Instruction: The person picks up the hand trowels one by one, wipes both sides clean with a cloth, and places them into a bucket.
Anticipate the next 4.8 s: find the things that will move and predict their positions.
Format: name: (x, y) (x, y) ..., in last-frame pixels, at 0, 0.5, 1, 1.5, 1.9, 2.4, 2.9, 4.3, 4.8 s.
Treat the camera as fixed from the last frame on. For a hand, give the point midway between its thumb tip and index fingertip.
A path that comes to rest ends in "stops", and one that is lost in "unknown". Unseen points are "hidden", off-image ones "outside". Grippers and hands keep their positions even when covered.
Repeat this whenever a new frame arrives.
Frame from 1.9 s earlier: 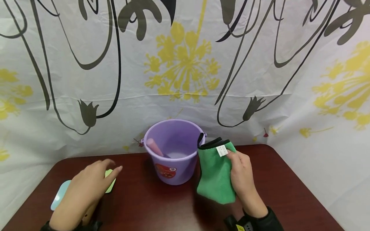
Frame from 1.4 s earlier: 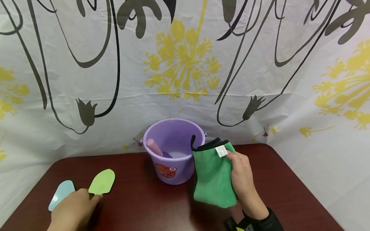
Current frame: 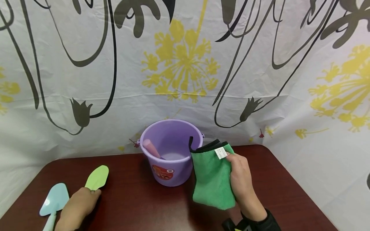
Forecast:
green cloth with black trim: (213, 176) (213, 176) (210, 180) (198, 188) (188, 198) (187, 201) (187, 201) (206, 180) (201, 182)
light green hand trowel: (96, 180) (107, 164) (123, 156) (153, 166) (172, 176) (173, 179) (174, 180) (175, 185) (174, 184)
left hand: (95, 201) (105, 181) (122, 176) (147, 187) (163, 197) (165, 199) (165, 199) (167, 204) (166, 204)
right hand: (226, 159) (226, 159) (223, 162) (206, 167) (198, 164) (191, 168) (193, 166) (221, 152) (216, 156)

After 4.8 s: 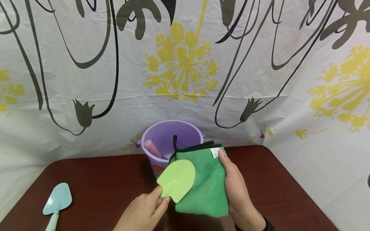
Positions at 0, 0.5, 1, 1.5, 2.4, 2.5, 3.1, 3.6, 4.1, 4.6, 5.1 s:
green cloth with black trim: (201, 181) (191, 193) (187, 198) (187, 199) (205, 182) (206, 182) (206, 181) (197, 195) (190, 200) (187, 203) (187, 202)
light green hand trowel: (175, 183) (174, 184) (173, 184) (174, 184) (182, 190) (183, 191) (182, 190) (182, 187) (180, 184) stops
left hand: (167, 203) (167, 203) (165, 204) (166, 204) (173, 210) (174, 211) (174, 210) (174, 206) (172, 205) stops
right hand: (216, 155) (199, 162) (190, 167) (191, 164) (210, 156) (212, 155) (213, 154) (205, 158) (196, 161) (193, 162) (193, 163)

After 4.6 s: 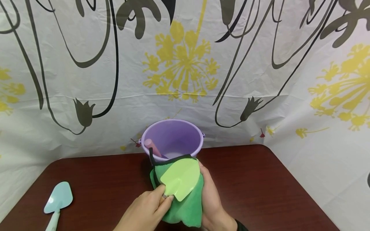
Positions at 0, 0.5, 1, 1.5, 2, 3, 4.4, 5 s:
green cloth with black trim: (187, 201) (187, 201) (193, 195) (204, 180) (205, 171) (199, 172) (188, 156) (192, 157)
light green hand trowel: (179, 182) (178, 182) (180, 184) (181, 184) (180, 183) (177, 184) (160, 156) (165, 158)
left hand: (171, 202) (171, 202) (171, 203) (172, 205) (171, 204) (172, 202) (170, 174) (177, 176)
right hand: (193, 161) (193, 162) (199, 159) (212, 154) (225, 150) (201, 167) (175, 175) (173, 179)

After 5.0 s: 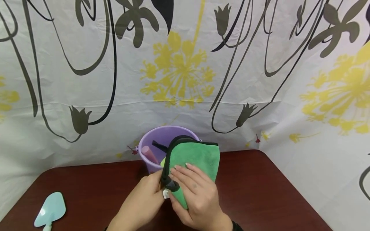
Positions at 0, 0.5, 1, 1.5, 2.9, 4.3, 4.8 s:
green cloth with black trim: (191, 162) (194, 161) (200, 152) (198, 151) (184, 168) (197, 155) (196, 154)
light green hand trowel: (163, 164) (168, 166) (178, 172) (178, 171) hidden (174, 173) (175, 173)
left hand: (175, 182) (178, 184) (179, 189) (174, 190) (169, 186) (175, 191) (173, 192)
right hand: (172, 184) (180, 178) (192, 164) (198, 158) (166, 188) (187, 167) (191, 163)

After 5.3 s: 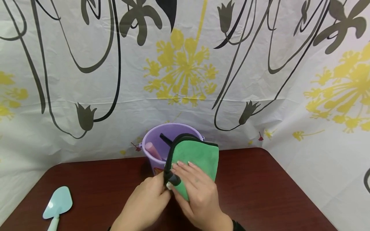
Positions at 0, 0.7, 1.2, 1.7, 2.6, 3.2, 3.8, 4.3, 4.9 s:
green cloth with black trim: (191, 161) (190, 165) (192, 162) (196, 157) (200, 149) (194, 157) (192, 165) (194, 164) (198, 156)
light green hand trowel: hidden hidden hidden (169, 166) (181, 172) (169, 168) hidden hidden (173, 169)
right hand: (174, 177) (170, 185) (174, 180) (181, 171) (197, 158) (179, 172) (173, 182) (175, 181) (186, 170)

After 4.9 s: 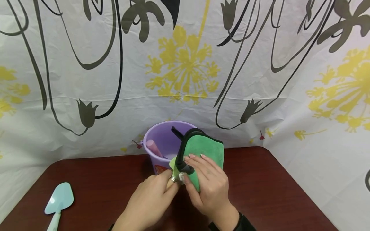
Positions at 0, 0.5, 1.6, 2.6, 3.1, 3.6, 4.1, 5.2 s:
green cloth with black trim: (200, 154) (202, 148) (217, 166) (227, 163) stops
light green hand trowel: (175, 167) (184, 168) (180, 164) (173, 144) (175, 147) (180, 152) (181, 156) hidden
left hand: (178, 186) (179, 188) (172, 179) (157, 155) (166, 149) (171, 150) (175, 154) (175, 157)
right hand: (187, 168) (201, 156) (230, 159) (243, 156) stops

